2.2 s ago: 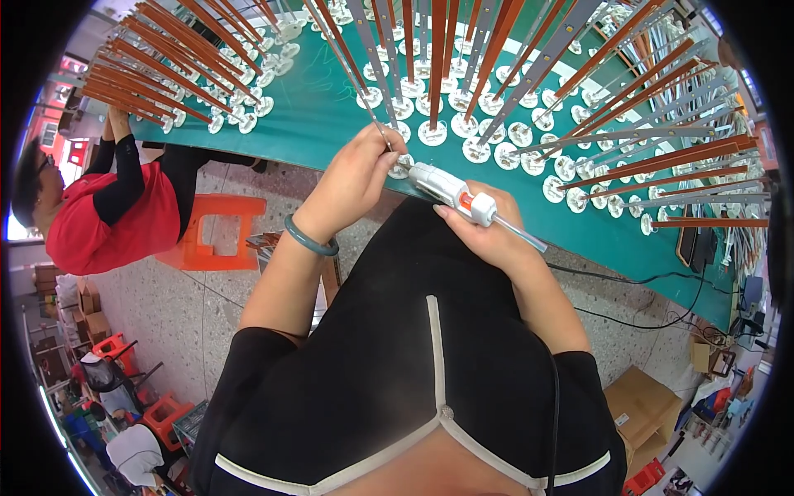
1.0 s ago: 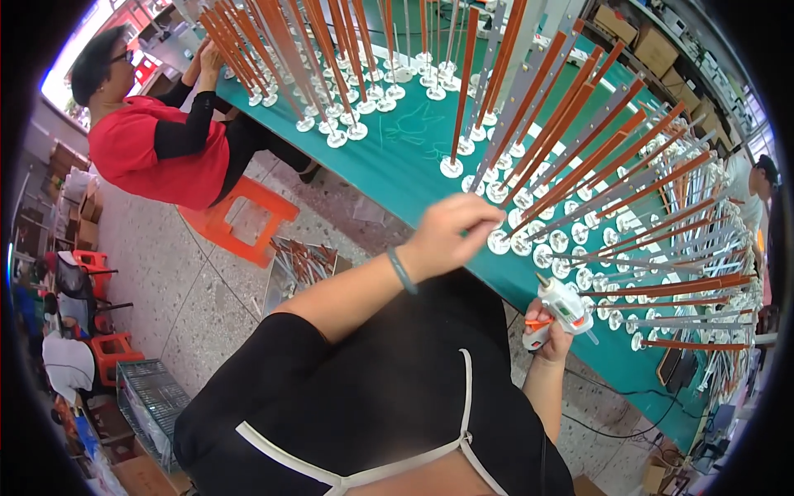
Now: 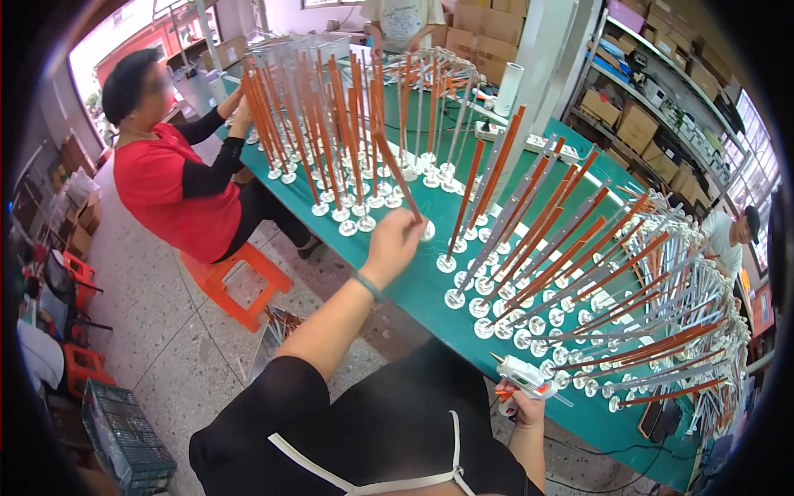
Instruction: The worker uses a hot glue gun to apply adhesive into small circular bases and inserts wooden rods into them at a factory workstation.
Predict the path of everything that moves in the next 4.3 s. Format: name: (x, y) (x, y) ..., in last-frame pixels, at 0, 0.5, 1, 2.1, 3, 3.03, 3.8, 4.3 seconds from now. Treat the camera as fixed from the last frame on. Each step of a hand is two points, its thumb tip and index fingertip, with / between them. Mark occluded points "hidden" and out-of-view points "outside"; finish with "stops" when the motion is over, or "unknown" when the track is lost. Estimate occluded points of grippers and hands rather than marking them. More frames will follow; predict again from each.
white hot glue gun: (524, 377) (523, 370) (526, 368) (494, 360) (510, 377) (511, 377) (513, 374) (514, 368)
brown rod on round white base: (402, 184) (432, 217) (442, 206) (373, 183) (385, 208) (387, 210) (420, 216) (423, 214)
left hand: (421, 223)/(421, 221) (422, 260)/(419, 257) (428, 262)/(423, 251) (392, 242)/(387, 242) (407, 266)/(403, 263) (407, 267)/(403, 264) (415, 273)/(414, 268) (420, 268)/(418, 257)
right hand: (513, 392)/(508, 384) (507, 385)/(507, 367) (512, 377)/(511, 364) (479, 374)/(477, 370) (493, 389)/(494, 369) (494, 389)/(494, 371) (500, 388)/(501, 373) (500, 380)/(502, 362)

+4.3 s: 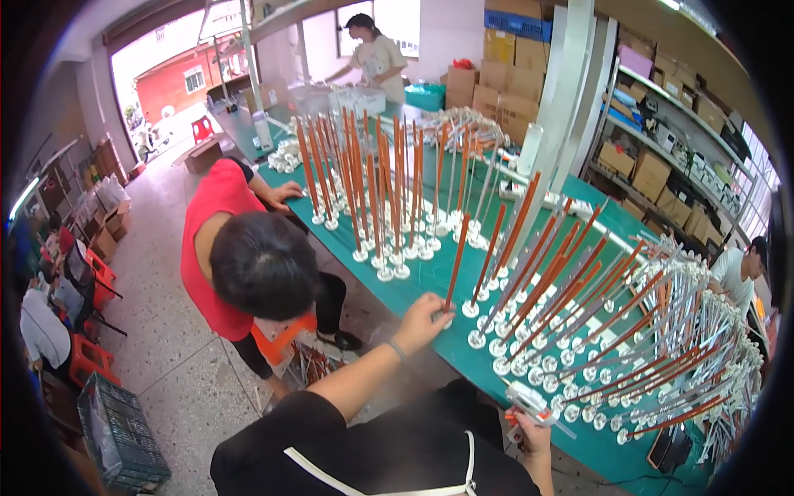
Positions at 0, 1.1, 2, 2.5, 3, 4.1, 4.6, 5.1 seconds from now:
brown rod on round white base: (457, 264) (416, 96) (455, 163) (448, 248) (444, 258) (449, 273) stops
left hand: (450, 311)/(449, 302) (410, 90)/(421, 87) (465, 220)/(478, 248) (452, 297)/(458, 314) (448, 301)/(453, 316) (449, 317)/(454, 312) (452, 334)/(458, 329) (452, 330)/(458, 325)

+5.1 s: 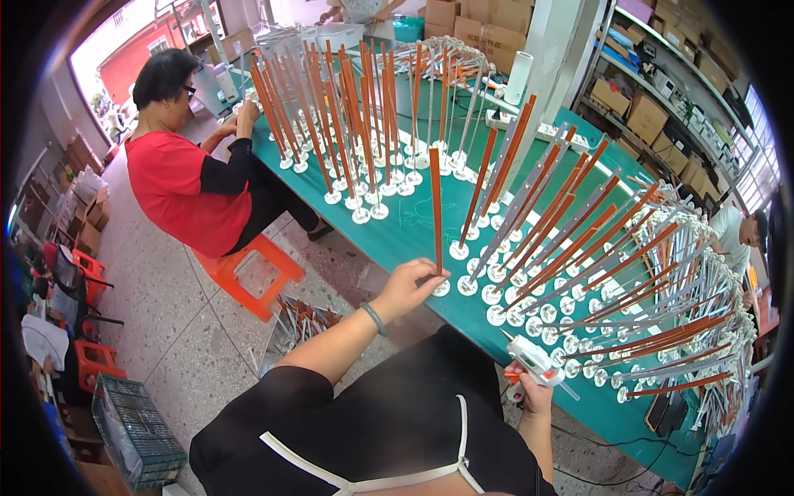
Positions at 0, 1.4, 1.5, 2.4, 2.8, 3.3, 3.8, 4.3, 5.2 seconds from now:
white hot glue gun: (533, 361) (486, 347) stops
brown rod on round white base: (437, 218) (480, 252) (481, 253) (481, 256) (486, 257) (487, 258) (490, 259) (458, 253) (462, 254)
left hand: (439, 281)/(445, 275) (456, 300)/(460, 297) (456, 301)/(460, 297) (457, 302)/(460, 298) (458, 301)/(461, 297) (459, 302)/(460, 297) (461, 303)/(461, 298) (455, 304)/(459, 305) (453, 306)/(458, 306)
right hand: (519, 375)/(520, 362) (475, 358)/(482, 351) (474, 355)/(482, 349) (471, 353)/(481, 345) (472, 353)/(480, 343) (473, 353)/(479, 340) (474, 352)/(481, 339) (477, 350)/(482, 340) (472, 354)/(478, 346)

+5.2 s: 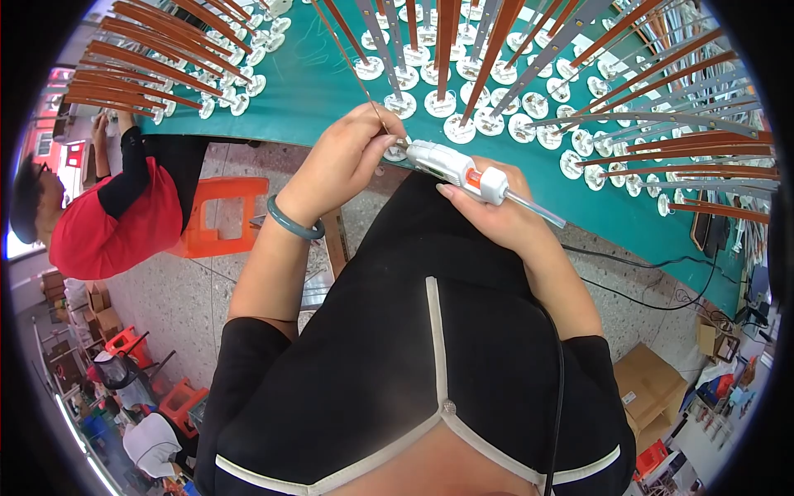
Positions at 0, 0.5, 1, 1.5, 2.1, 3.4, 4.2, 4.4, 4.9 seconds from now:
white hot glue gun: (457, 170) (458, 172) (459, 174) (480, 171) (492, 174) (475, 180) (460, 175) stops
brown rod on round white base: (351, 66) (349, 68) (352, 70) (295, 51) (333, 19) (342, 30) stops
brown rod on round white base: hidden hidden hidden hidden hidden (350, 64) (378, 59) (385, 58) (375, 60)
left hand: (387, 139)/(395, 136) (389, 137)/(394, 135) (389, 136)/(395, 135) (360, 112)/(365, 106) (379, 86)/(375, 69) (393, 148)/(393, 137) (391, 143)/(392, 134) stops
right hand: (448, 190)/(453, 175) (446, 193)/(467, 188) (452, 197)/(458, 180) (460, 198)/(463, 182) (475, 198)/(473, 180) (464, 203)/(473, 190) (449, 196)/(459, 179) stops

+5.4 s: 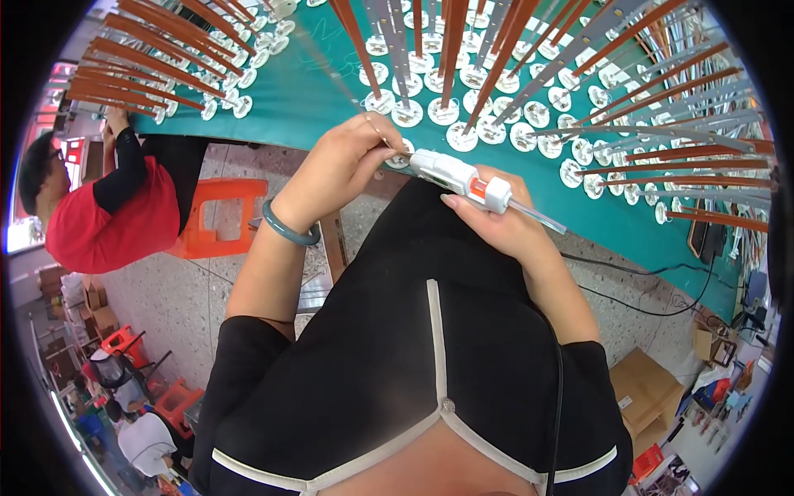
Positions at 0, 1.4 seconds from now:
brown rod on round white base: (337, 77) (337, 58)

